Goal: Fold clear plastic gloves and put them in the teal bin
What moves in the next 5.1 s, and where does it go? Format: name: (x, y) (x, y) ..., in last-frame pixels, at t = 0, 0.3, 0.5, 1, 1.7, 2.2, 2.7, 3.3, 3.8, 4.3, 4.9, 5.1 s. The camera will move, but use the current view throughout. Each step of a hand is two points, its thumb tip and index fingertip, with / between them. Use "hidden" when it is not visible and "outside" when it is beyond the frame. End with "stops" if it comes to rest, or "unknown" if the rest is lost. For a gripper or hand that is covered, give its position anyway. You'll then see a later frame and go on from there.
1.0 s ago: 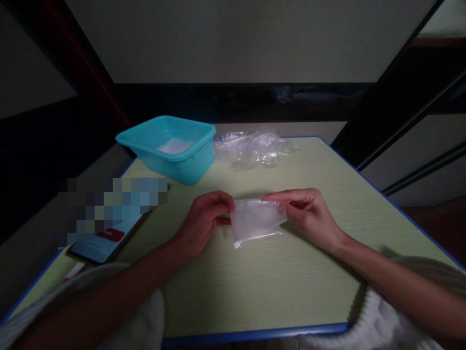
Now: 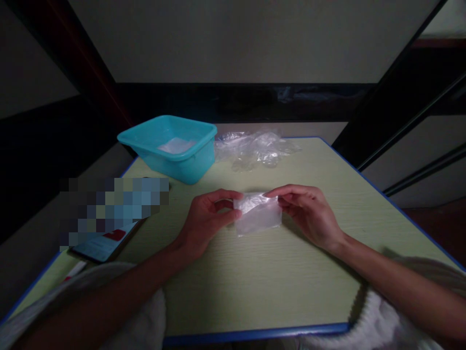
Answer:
folded clear plastic glove: (258, 214) (258, 213) (258, 214) (257, 214) (257, 211) (258, 210) (259, 209) (251, 227) (248, 215) (239, 232) (243, 216) (241, 216)
left hand: (245, 214)/(242, 198) (244, 213)/(243, 197) (246, 216)/(247, 199) (245, 215)/(248, 209) (249, 219)/(250, 200) (249, 222)/(249, 196) (248, 224)/(247, 190) (252, 217)/(266, 221) (243, 197)/(261, 199) (248, 209)/(266, 205) (236, 196)/(261, 197) (236, 194)/(261, 195)
right hand: (281, 197)/(270, 197) (276, 192)/(264, 198) (268, 204)/(257, 207) (264, 224)/(256, 203) (262, 227)/(254, 199) (265, 227)/(253, 198) (268, 228)/(253, 193) (264, 241)/(243, 208) (270, 207)/(259, 186) (239, 277)/(223, 216) (244, 262)/(222, 219) (246, 260)/(221, 223)

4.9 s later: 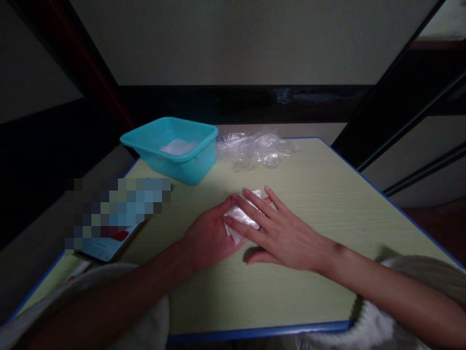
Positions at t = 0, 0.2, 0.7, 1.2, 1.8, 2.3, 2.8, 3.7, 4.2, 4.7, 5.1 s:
folded clear plastic glove: (244, 216) (242, 216) (240, 214) (235, 208) (229, 179) (200, 117) (175, 116) (188, 149) (186, 151) (186, 155) (183, 154)
left hand: (237, 197)/(262, 197) (237, 195)/(262, 195) (232, 193)/(251, 193) (226, 186)/(255, 189) (215, 176)/(236, 185) (194, 177)/(196, 156) (180, 171)/(192, 157) (185, 180)/(199, 175) stops
right hand: (246, 262)/(224, 219) (247, 260)/(223, 223) (248, 256)/(229, 217) (262, 167)/(250, 177) (232, 163)/(239, 173) (194, 92)/(210, 110) (168, 99)/(180, 109) (188, 144)/(181, 144) (194, 139)/(185, 144) (193, 145)/(185, 152) (194, 139)/(189, 149)

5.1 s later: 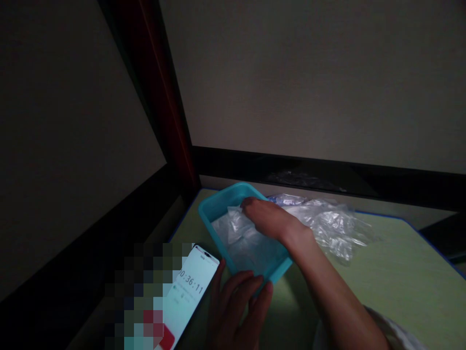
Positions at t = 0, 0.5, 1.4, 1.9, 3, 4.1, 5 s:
folded clear plastic glove: (239, 225) (238, 224) (231, 221) (229, 214) (229, 220) stops
left hand: (251, 296)/(269, 289) (252, 299)/(270, 289) (250, 290)/(270, 280) stops
right hand: (255, 213)/(244, 217) (254, 211)/(238, 217) (240, 208)/(230, 213) (239, 200)/(227, 203) (233, 221)/(233, 213) (241, 227)/(228, 227) (240, 225)/(229, 231)

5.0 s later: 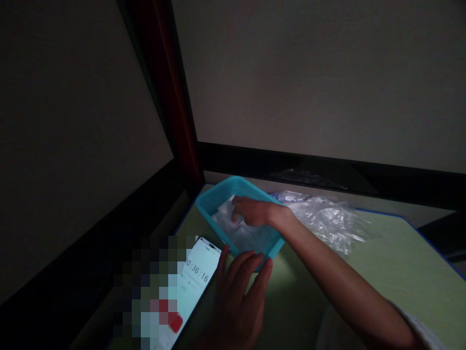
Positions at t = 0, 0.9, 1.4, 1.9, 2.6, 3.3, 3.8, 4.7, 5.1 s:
left hand: (252, 277)/(272, 265) (252, 277)/(272, 265) (252, 279)/(272, 265) (253, 278)/(271, 264) (254, 279)/(269, 268) (257, 281)/(272, 264) (266, 287)/(270, 264) (286, 327)/(313, 333) (272, 288)/(282, 282)
right hand: (243, 219)/(232, 225) (242, 211)/(232, 213) (245, 193)/(232, 193) (258, 194)/(244, 190) (270, 234)/(256, 239) (281, 305)/(295, 330) (272, 339)/(280, 348) (304, 263)/(299, 248) (306, 261)/(302, 246)

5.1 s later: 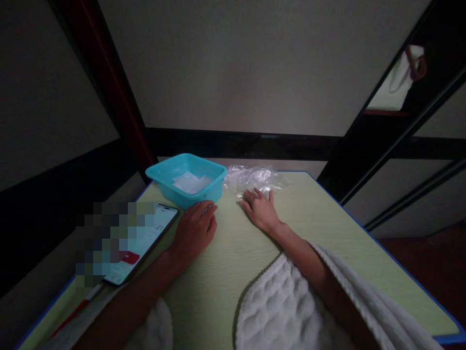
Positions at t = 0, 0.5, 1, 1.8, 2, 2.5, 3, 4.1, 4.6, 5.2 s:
clear plastic glove: (258, 183) (258, 182) (263, 189) (260, 193) (273, 185) (226, 253) (237, 258) (239, 263) (242, 259) (241, 266)
left hand: (211, 214)/(219, 210) (212, 211)/(221, 204) (216, 220)/(226, 216) (225, 231)/(233, 232) (227, 229)/(235, 230) (207, 203)/(211, 208) (220, 223)/(224, 211) (239, 275)/(252, 240) (239, 271)/(248, 238) (242, 287)/(250, 243)
right hand: (241, 202)/(241, 197) (242, 201)/(243, 195) (242, 218)/(242, 204) (271, 197)/(271, 186) (277, 198)/(280, 173) (276, 231)/(261, 231) (269, 201)/(265, 192) (271, 234)/(262, 232) (266, 244)/(257, 245) (270, 248)/(269, 260)

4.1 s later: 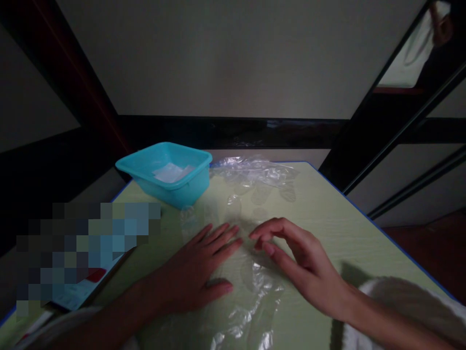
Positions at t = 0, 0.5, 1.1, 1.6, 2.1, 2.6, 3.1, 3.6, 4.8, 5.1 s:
clear plastic glove: (229, 272) (231, 269) (232, 276) (231, 277) (235, 275) (232, 274) (232, 270) (235, 267) (230, 271) (225, 261)
left hand: (229, 286)/(245, 243) (229, 282)/(241, 240) (233, 301)/(243, 246) (237, 301)/(245, 250) (235, 303)/(243, 244) outside/(269, 303) outside/(277, 298) outside/(274, 315) (237, 280)/(242, 248) (227, 265)/(236, 238)
right hand: (265, 242)/(253, 239) (259, 251)/(249, 254) (266, 253)/(265, 269) (264, 262)/(240, 264) (284, 216)/(285, 232) (238, 277)/(220, 254) (249, 258)/(239, 218) (260, 242)/(261, 230) (270, 220)/(254, 211) (257, 249)/(251, 217)

